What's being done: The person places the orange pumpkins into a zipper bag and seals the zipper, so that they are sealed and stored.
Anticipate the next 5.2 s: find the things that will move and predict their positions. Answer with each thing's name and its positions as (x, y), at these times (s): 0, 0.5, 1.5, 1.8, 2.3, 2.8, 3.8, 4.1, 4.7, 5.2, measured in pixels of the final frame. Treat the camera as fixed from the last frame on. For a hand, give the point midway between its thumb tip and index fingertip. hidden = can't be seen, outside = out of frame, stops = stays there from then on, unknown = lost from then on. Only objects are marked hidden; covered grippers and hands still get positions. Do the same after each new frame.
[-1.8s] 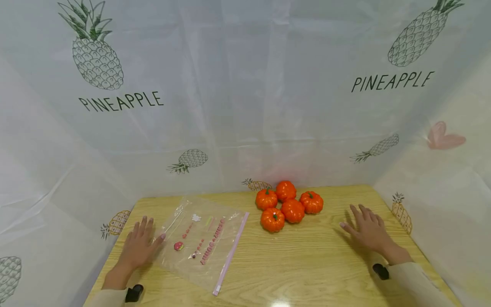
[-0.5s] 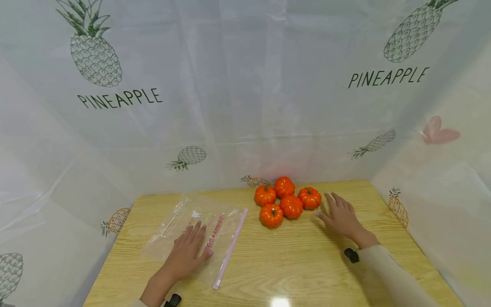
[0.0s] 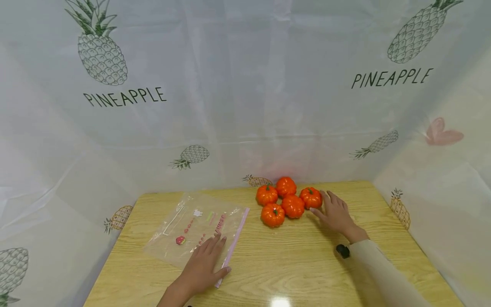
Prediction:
small orange pumpkin: (311, 198) (311, 198) (310, 198) (310, 198) (312, 199) (316, 206) (293, 235) (276, 251) (253, 265) (242, 261)
right hand: (319, 202) (316, 201) (315, 200) (316, 201) (317, 202) (321, 209) (296, 239) (278, 257) (252, 271) (242, 267)

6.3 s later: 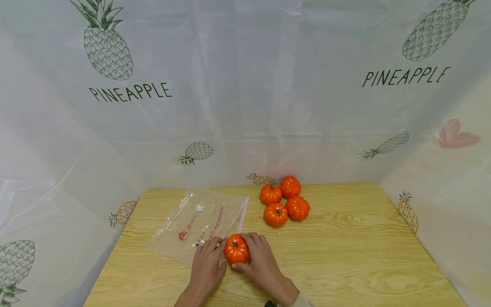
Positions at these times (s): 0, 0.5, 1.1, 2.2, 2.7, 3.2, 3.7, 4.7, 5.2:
small orange pumpkin: (237, 250) (235, 245) (233, 242) (230, 239) (227, 236) (223, 232) stops
right hand: (236, 254) (234, 250) (231, 247) (231, 242) (229, 239) (226, 238) (227, 239) (291, 219) (305, 213)

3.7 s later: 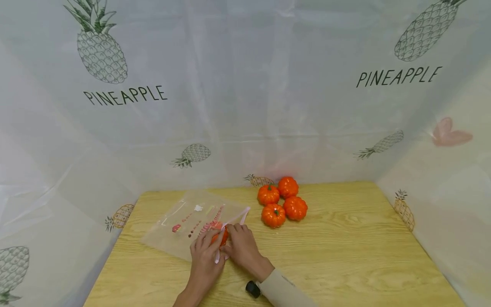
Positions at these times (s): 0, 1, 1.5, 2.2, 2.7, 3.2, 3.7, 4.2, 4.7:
small orange pumpkin: (295, 208) (295, 208) (295, 208) (296, 208) (300, 209) (301, 209) (278, 220) (259, 233) (246, 239)
right hand: (225, 241) (289, 219) (303, 213) (301, 210) (305, 210) (306, 213) (282, 225) (262, 239) (248, 244)

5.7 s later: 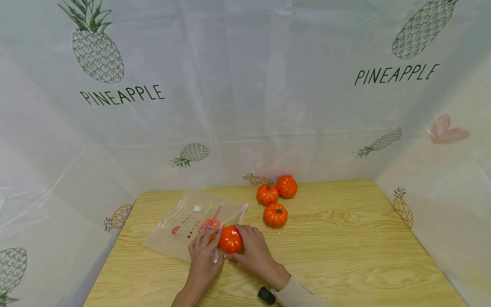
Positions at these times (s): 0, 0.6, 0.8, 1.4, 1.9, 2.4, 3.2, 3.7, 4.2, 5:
small orange pumpkin: (210, 229) (206, 229) (205, 229) (203, 229) (200, 229) (197, 228) (189, 228) stops
small orange pumpkin: (231, 240) (229, 239) (229, 240) (226, 239) (224, 237) (221, 236) (214, 234) stops
right hand: (232, 245) (228, 243) (228, 244) (229, 243) (230, 242) (228, 241) (229, 240) (259, 229) (279, 221) (279, 220)

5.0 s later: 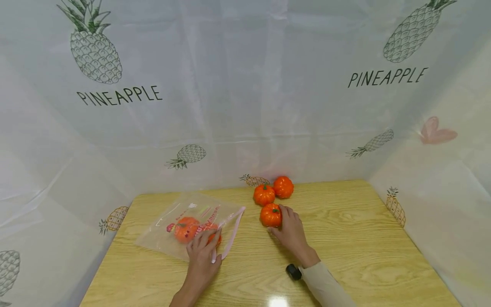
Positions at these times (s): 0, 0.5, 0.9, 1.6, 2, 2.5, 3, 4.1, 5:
small orange pumpkin: (187, 229) (187, 229) (187, 229) (187, 229) (186, 228) (179, 227) (177, 226) (171, 223) (172, 222)
small orange pumpkin: (211, 235) (211, 235) (211, 235) (211, 235) (209, 233) (201, 231) (198, 232) (190, 232) (187, 234)
small orange pumpkin: (271, 216) (270, 216) (262, 226) (238, 240) (230, 241) (225, 240) (223, 240) (218, 239) (216, 238)
right hand: (276, 220) (274, 220) (266, 229) (241, 244) (231, 245) (224, 243) stops

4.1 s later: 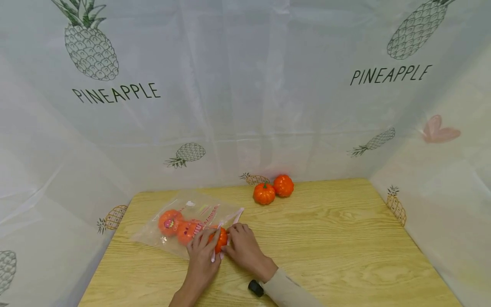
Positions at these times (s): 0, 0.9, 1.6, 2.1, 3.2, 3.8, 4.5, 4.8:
small orange pumpkin: (264, 194) (264, 194) (264, 194) (264, 194) (262, 195) (258, 196) (257, 206) (255, 218)
right hand: (225, 244) (223, 245) (245, 238) (268, 219) (266, 197) (263, 199) (261, 210) (259, 221)

